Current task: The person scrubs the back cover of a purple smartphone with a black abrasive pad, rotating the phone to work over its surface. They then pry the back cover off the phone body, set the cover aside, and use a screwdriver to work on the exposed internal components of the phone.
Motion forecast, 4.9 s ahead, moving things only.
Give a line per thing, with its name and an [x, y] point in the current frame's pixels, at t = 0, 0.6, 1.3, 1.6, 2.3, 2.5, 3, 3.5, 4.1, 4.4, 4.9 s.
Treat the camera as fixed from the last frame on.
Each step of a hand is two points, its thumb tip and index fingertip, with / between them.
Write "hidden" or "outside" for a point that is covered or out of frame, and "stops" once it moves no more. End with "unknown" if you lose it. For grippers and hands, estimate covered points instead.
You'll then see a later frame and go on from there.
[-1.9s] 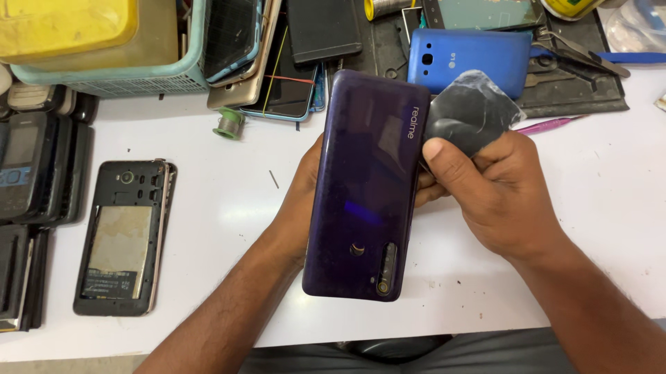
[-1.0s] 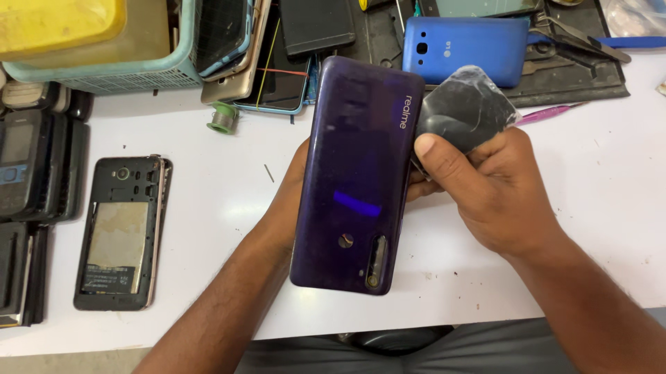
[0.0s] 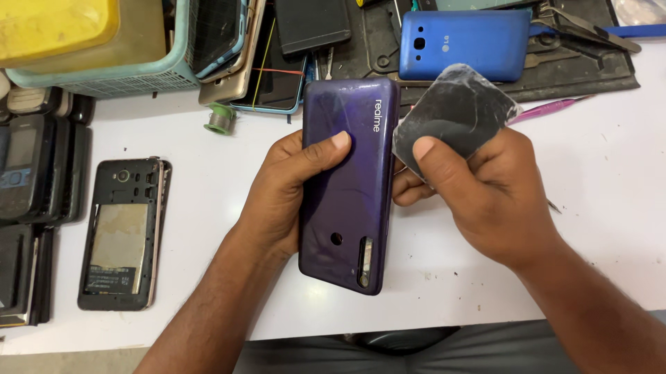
purple smartphone body: [349, 185] [344, 192] [346, 196] [347, 196] [349, 201] [346, 192] [350, 192] [336, 194] [348, 196] [349, 198] [352, 202]
purple realme back cover: [349, 184] [344, 192] [346, 196] [346, 196] [349, 201] [346, 191] [349, 189] [330, 193] [340, 197] [340, 197] [343, 203]
black abrasive pad: [454, 114] [445, 127] [440, 133] [440, 130] [444, 145] [439, 140] [442, 132] [429, 149] [430, 155] [429, 158] [435, 170]
left hand: [340, 139]/[360, 143] [338, 145]/[356, 147] [344, 146]/[358, 154] [344, 146]/[359, 151] [350, 149]/[366, 157] [348, 145]/[362, 151] [294, 156]/[330, 162] [294, 161]/[334, 159] [322, 156]/[357, 167] [328, 155]/[360, 171] [331, 158]/[359, 174]
right hand: [426, 146]/[402, 154] [412, 164]/[394, 175] [406, 165]/[392, 178] [404, 164]/[389, 175] [408, 169]/[391, 173] [406, 163]/[394, 168] [412, 152]/[388, 171] [395, 170]/[384, 188] [392, 179]/[386, 194] [393, 180]/[385, 195] [400, 192]/[392, 206]

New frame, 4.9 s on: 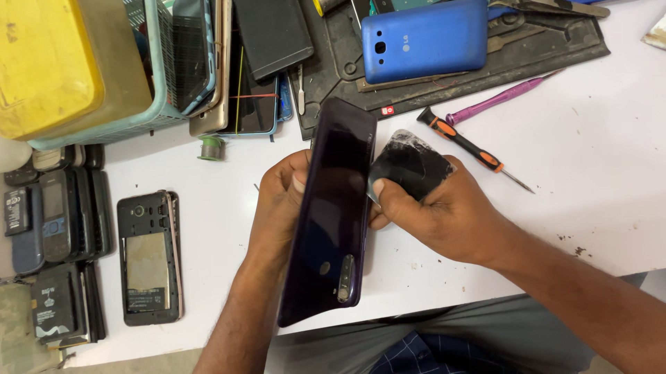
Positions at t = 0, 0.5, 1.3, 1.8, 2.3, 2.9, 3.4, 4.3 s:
purple smartphone body: [335, 208] [319, 200] [347, 165] [358, 166] [362, 169] [367, 172] [350, 173] [353, 177]
purple realme back cover: [328, 210] [313, 198] [391, 141] [426, 127] [450, 119] [461, 112] [402, 133] [436, 100]
black abrasive pad: [410, 166] [415, 160] [405, 144] hidden hidden hidden hidden hidden
left hand: [304, 177]/[343, 176] [276, 152]/[313, 166] [368, 140]/[342, 135] [383, 160]/[394, 159] [381, 173]/[391, 155] [382, 178]/[392, 159] [363, 172]/[373, 163] [360, 179]/[368, 161]
right hand: [380, 191]/[375, 204] [401, 188]/[431, 195] [400, 180]/[409, 167] [424, 175]/[430, 159] [443, 172]/[459, 169] [461, 171]/[483, 155] [432, 205]/[437, 179] [482, 197]/[456, 206]

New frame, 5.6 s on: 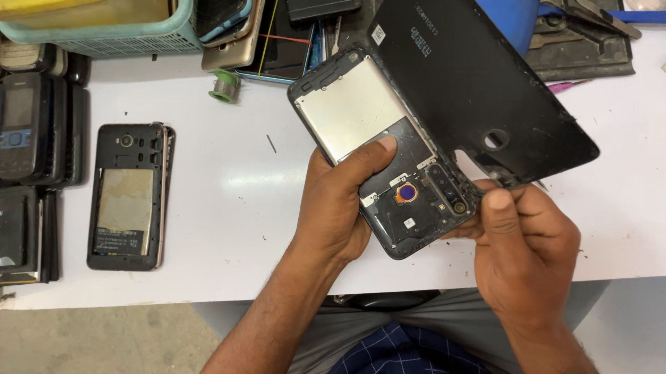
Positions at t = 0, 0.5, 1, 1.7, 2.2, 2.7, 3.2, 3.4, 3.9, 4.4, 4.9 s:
purple smartphone body: [385, 149] [384, 146] [406, 143] [390, 173] [389, 180] [389, 188] [388, 191] [385, 193] [385, 192] [380, 181] [382, 167]
purple realme back cover: [481, 83] [452, 125] [469, 144] [496, 164] [496, 169] [492, 193] [486, 201] [485, 200] [489, 195] [473, 165] [482, 159]
left hand: [385, 144]/[391, 124] [409, 159]/[413, 161] [425, 173]/[422, 164] [403, 190]/[412, 163] [408, 199]/[410, 177] [419, 175]/[418, 176] [412, 178]/[414, 170] [410, 180]/[412, 172] [411, 179]/[413, 173] [401, 173]/[402, 160] [396, 171]/[400, 164]
right hand: [500, 195]/[468, 191] [494, 190]/[502, 129] [471, 198]/[468, 147] [484, 168]/[465, 163] [484, 178]/[465, 170] [481, 149]/[462, 151] [485, 142]/[465, 148] [482, 139]/[463, 147] [490, 137]/[469, 139] [463, 198]/[449, 205] [471, 186]/[455, 185]

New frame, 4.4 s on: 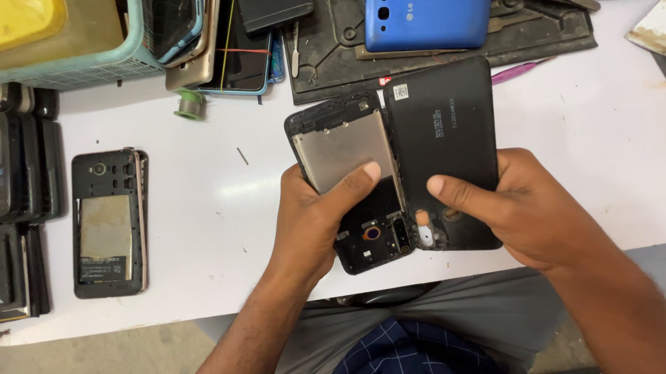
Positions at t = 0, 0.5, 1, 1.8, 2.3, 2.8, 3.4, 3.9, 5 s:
purple smartphone body: [352, 181] [353, 166] [345, 155] [351, 169] [350, 175] [346, 185] [334, 190] [312, 164] [351, 155]
purple realme back cover: [444, 154] [453, 147] [448, 114] [471, 126] [483, 126] [513, 122] [620, 108] [549, 19] outside
left hand: [369, 171]/[373, 157] [365, 169]/[373, 160] [356, 154]/[368, 147] [381, 180]/[385, 160] [376, 183]/[385, 161] [369, 186]/[375, 161] [352, 188]/[361, 165] [313, 155]/[340, 138] [284, 109]/[390, 111]
right hand: [438, 188]/[426, 196] [445, 176]/[431, 175] [437, 202]/[435, 198] [442, 191]/[445, 202] [447, 188]/[454, 193] [466, 177]/[469, 177] [542, 141]/[544, 151] [537, 62]/[556, 42] [453, 48]/[434, 60]

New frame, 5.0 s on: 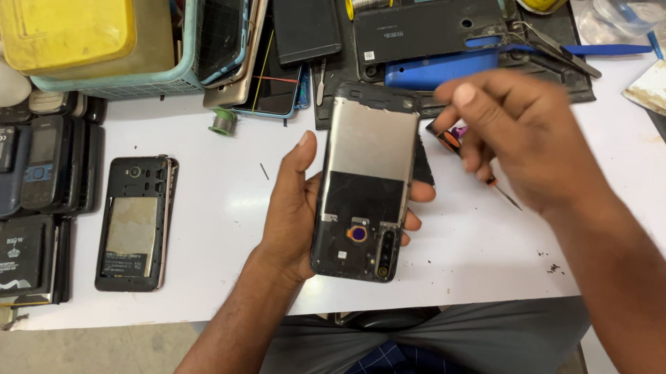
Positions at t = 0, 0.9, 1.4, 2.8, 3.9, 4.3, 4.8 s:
purple smartphone body: [365, 182] [413, 193] [400, 156] [388, 144] [313, 116] [316, 119] [310, 110]
black abrasive pad: [424, 162] [424, 162] [424, 162] [424, 162] [424, 162] [413, 154] [600, 127]
orange and black screwdriver: [458, 143] [458, 143] [458, 143] [458, 143] [429, 186] [424, 180] outside
left hand: [309, 136]/[404, 145] [379, 238]/[409, 133] [357, 184]/[352, 113] [322, 87]/[432, 104] [266, 76]/[348, 73] [276, 84]/[354, 75] [269, 83]/[338, 72]
right hand: [464, 95]/[447, 103] [493, 150]/[454, 142] [473, 207]/[460, 180] [449, 204]/[423, 194] [407, 193]/[446, 149] [417, 186]/[437, 169] [648, 119]/[664, 122]

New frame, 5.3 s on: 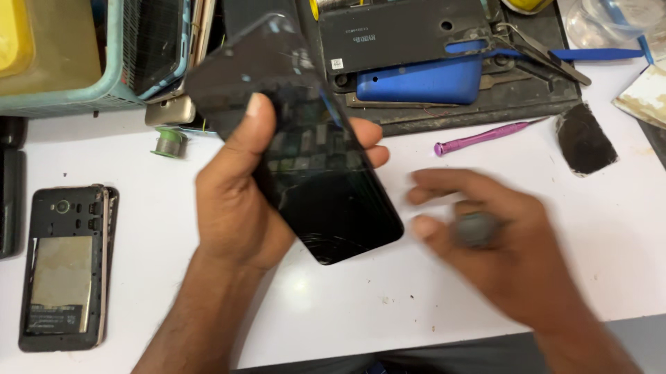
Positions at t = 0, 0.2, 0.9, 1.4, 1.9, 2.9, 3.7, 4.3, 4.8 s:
purple smartphone body: [300, 140] [325, 149] [369, 212] [362, 214] [369, 216] [367, 217] [367, 217] [377, 211] [376, 215]
orange and black screwdriver: [477, 229] [432, 225] [453, 268] [464, 279] [490, 137] hidden hidden [505, 95] [514, 93]
left hand: [249, 100]/[337, 110] [296, 117]/[360, 116] [324, 282]/[301, 181] [315, 268]/[303, 177] [320, 284]/[311, 184] [251, 173]/[279, 137] [266, 176]/[286, 151] [321, 262]/[327, 174] [304, 257]/[307, 168]
right hand: [419, 225]/[419, 190] [380, 228]/[381, 230] [448, 227]/[433, 197] [428, 256]/[442, 213] [516, 90]/[453, 118] unknown

